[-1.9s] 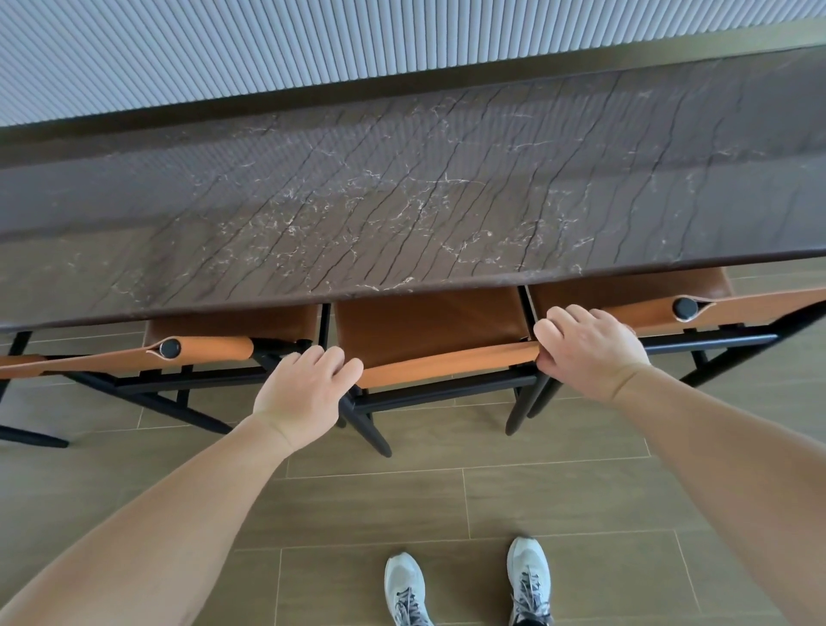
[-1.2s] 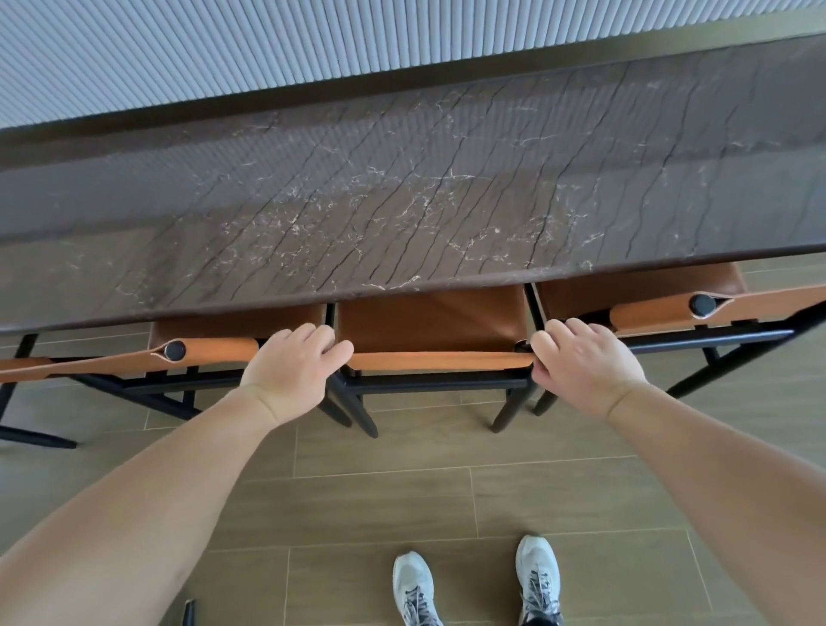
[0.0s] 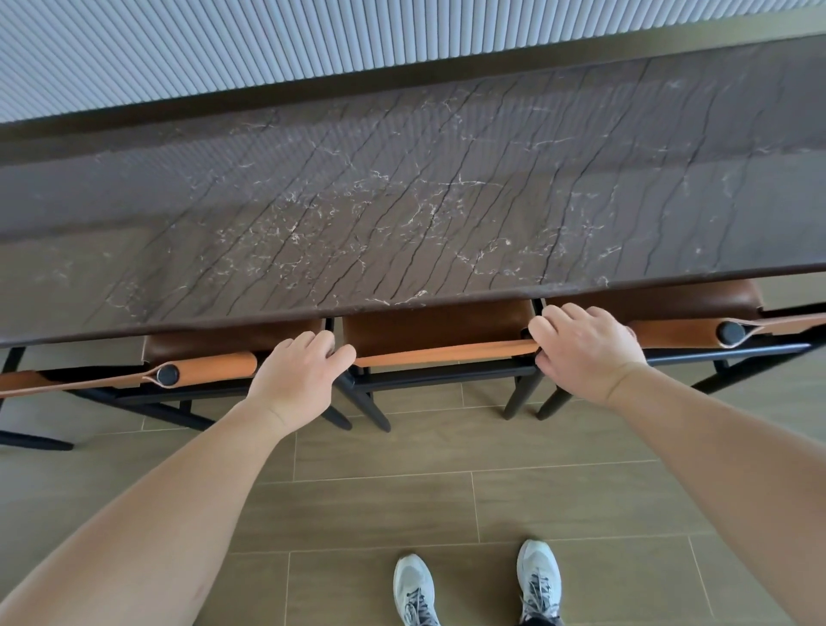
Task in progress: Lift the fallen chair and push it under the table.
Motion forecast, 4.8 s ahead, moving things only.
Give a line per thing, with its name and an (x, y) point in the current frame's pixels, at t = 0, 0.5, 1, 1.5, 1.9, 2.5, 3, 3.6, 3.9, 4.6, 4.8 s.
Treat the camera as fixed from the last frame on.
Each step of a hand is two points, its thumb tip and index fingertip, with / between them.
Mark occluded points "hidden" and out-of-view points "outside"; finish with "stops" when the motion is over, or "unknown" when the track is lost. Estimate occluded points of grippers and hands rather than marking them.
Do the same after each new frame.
left hand: (297, 379)/(329, 363) (294, 380)/(327, 364) (328, 396)/(344, 357) (376, 442)/(372, 418) outside unknown
right hand: (552, 353)/(552, 341) (551, 360)/(553, 349) (545, 362)/(539, 343) (480, 427)/(473, 395) (349, 558)/(328, 520) outside unknown

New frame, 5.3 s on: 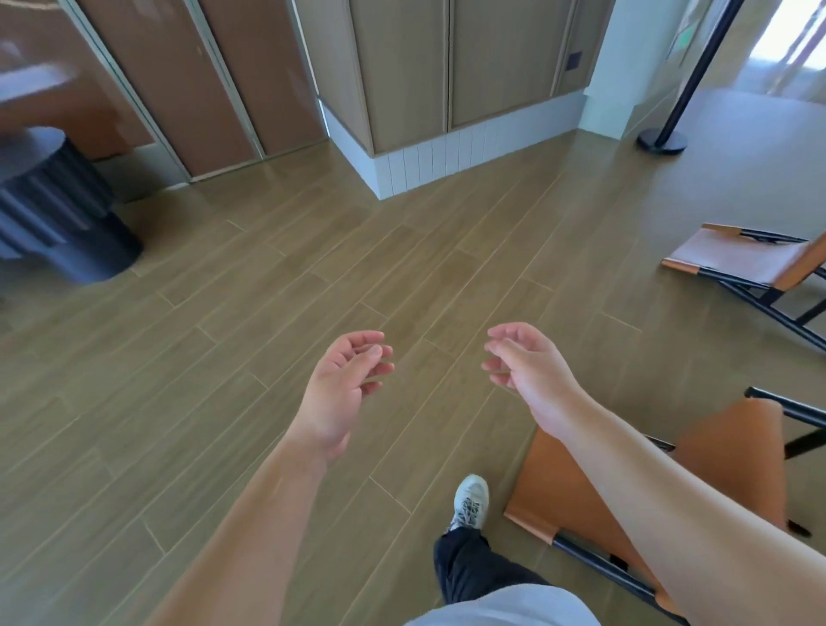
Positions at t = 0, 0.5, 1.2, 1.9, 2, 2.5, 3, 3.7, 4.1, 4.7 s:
orange leather chair with black legs: (678, 497) (678, 497) (678, 497) (678, 497) (678, 497) (678, 497) (678, 497) (678, 497) (678, 497) (639, 502)
left hand: (372, 351)/(383, 339) (492, 206)/(503, 199) (640, 148)/(648, 148) (698, 218)/(711, 225) (700, 242)/(712, 249) (709, 330)/(721, 340) (693, 390)/(703, 399) (587, 446)/(589, 450) (550, 455)/(554, 459) (540, 442)/(554, 465)
right hand: (494, 343)/(485, 334) (568, 225)/(562, 218) (670, 197)/(671, 194) (691, 263)/(698, 261) (679, 283)/(688, 282) (690, 385)/(700, 383) (689, 419)/(698, 421) (582, 461)/(588, 467) (541, 473)/(555, 481) (521, 488)/(550, 483)

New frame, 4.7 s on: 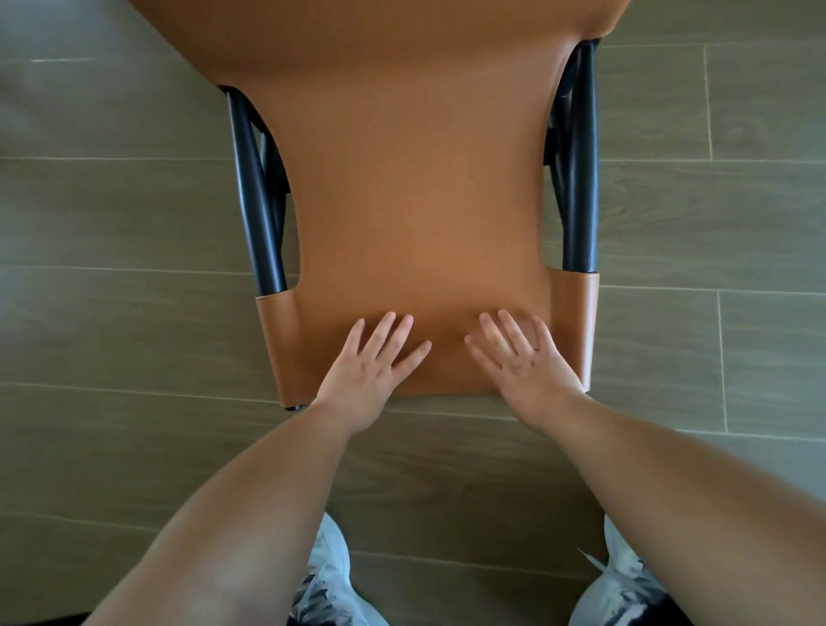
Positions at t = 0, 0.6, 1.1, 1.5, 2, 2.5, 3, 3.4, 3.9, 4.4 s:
orange leather chair with black legs: (413, 129) (414, 133) (405, 127) (397, 73) hidden hidden hidden hidden hidden hidden
left hand: (380, 384)/(422, 336) (387, 396)/(433, 341) (375, 394)/(427, 345) (368, 394)/(426, 338) (249, 241)/(409, 69) unknown
right hand: (510, 381)/(473, 329) (494, 382)/(453, 330) (497, 387)/(454, 330) (509, 390)/(457, 325) (648, 210)/(491, 66) unknown

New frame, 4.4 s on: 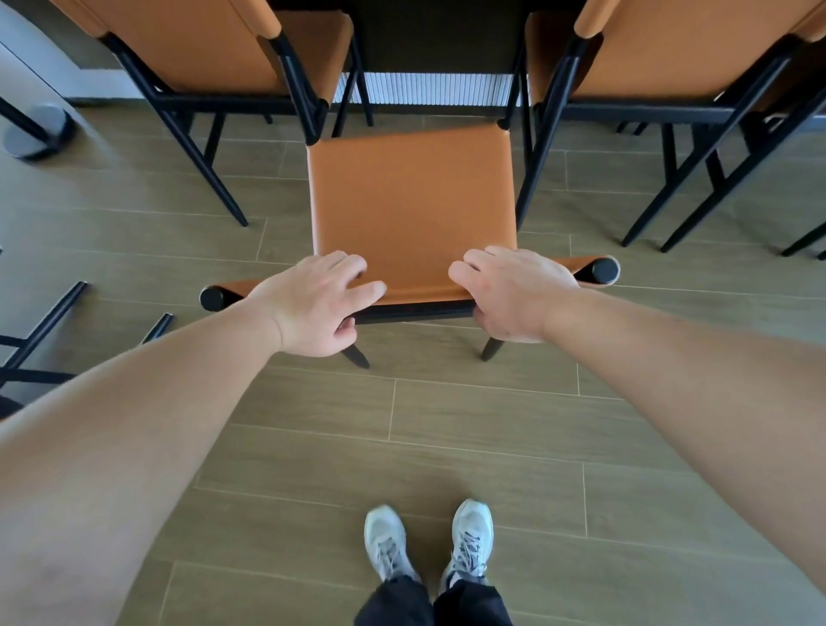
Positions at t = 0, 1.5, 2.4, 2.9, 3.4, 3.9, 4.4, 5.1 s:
orange leather chair with black legs: (413, 245) (388, 148) (364, 95) (371, 35) outside outside outside outside
left hand: (339, 319)/(365, 291) (317, 166)/(307, 136) (284, 97)/(295, 48) (286, 21)/outside outside outside outside outside
right hand: (481, 296)/(473, 291) (466, 153)/(478, 129) (433, 90)/(447, 62) (437, 12)/outside outside outside outside outside

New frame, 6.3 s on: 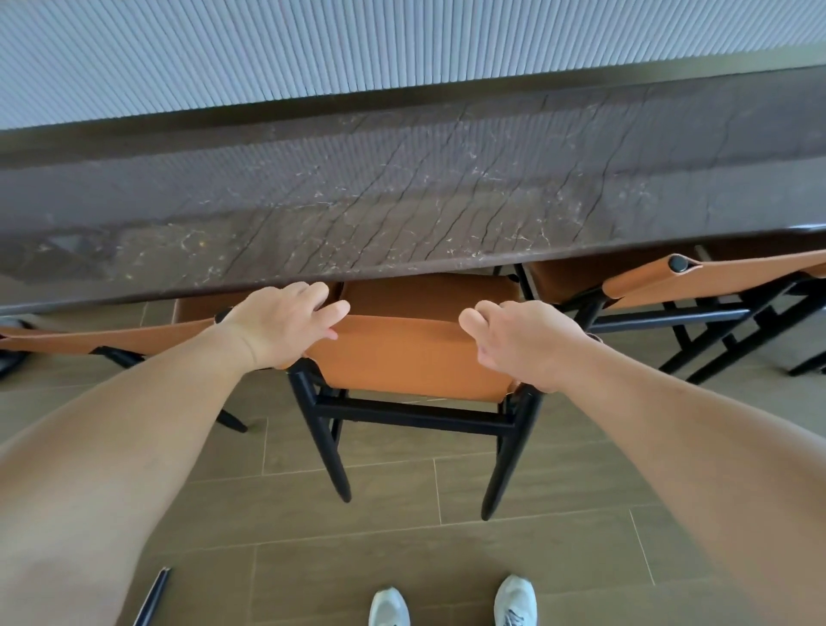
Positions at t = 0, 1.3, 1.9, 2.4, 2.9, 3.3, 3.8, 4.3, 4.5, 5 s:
orange leather chair with black legs: (413, 358) (451, 336) (414, 321) (446, 329) (450, 316) (415, 315) (436, 312) (417, 302) (423, 299) (432, 302)
left hand: (326, 332)/(330, 303) (380, 319)/(378, 299) (346, 296)/(345, 275) (383, 319)/(383, 307) (383, 303)/(379, 289) (352, 287)/(338, 274) (377, 303)/(371, 290) (351, 281)/(346, 266) (363, 283)/(359, 270) (371, 287)/(369, 277)
right hand: (507, 327)/(476, 328) (525, 300)/(521, 283) (488, 295)/(486, 284) (522, 299)/(520, 281) (523, 281)/(521, 265) (479, 290)/(477, 274) (513, 291)/(513, 274) (482, 283)/(483, 266) (493, 280)/(492, 263) (495, 279)/(496, 266)

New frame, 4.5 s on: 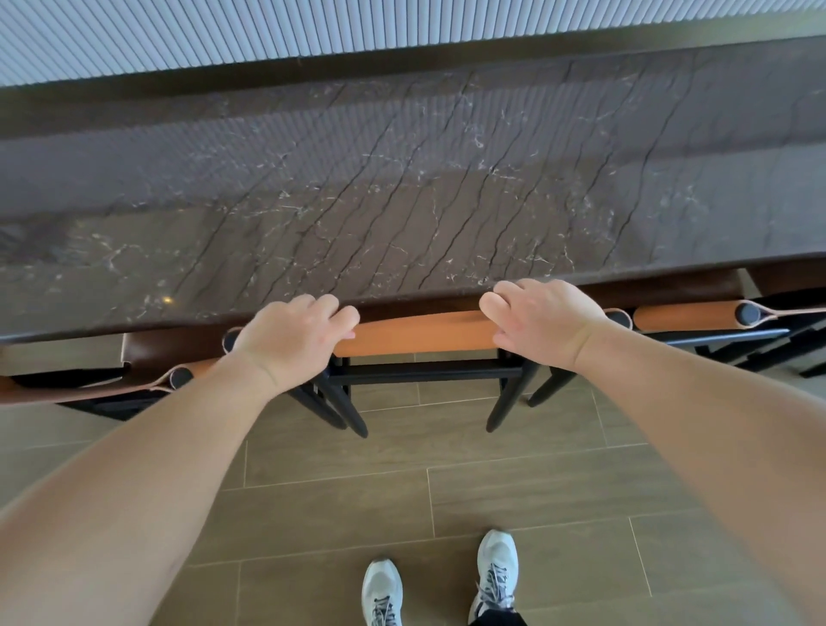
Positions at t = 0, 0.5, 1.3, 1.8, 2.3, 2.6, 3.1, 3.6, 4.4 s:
orange leather chair with black legs: (416, 338) (427, 339) (439, 343) (451, 355) (448, 382) stops
left hand: (338, 333)/(331, 320) (349, 336)/(345, 325) (371, 348)/(367, 343) (409, 371)/(398, 331) (379, 432)/(371, 399) (256, 586)/(272, 525) outside unknown
right hand: (506, 328)/(507, 309) (509, 324)/(511, 308) (519, 331)/(522, 315) (522, 358)/(511, 317) (530, 368)/(512, 339) (485, 488)/(467, 436) outside unknown

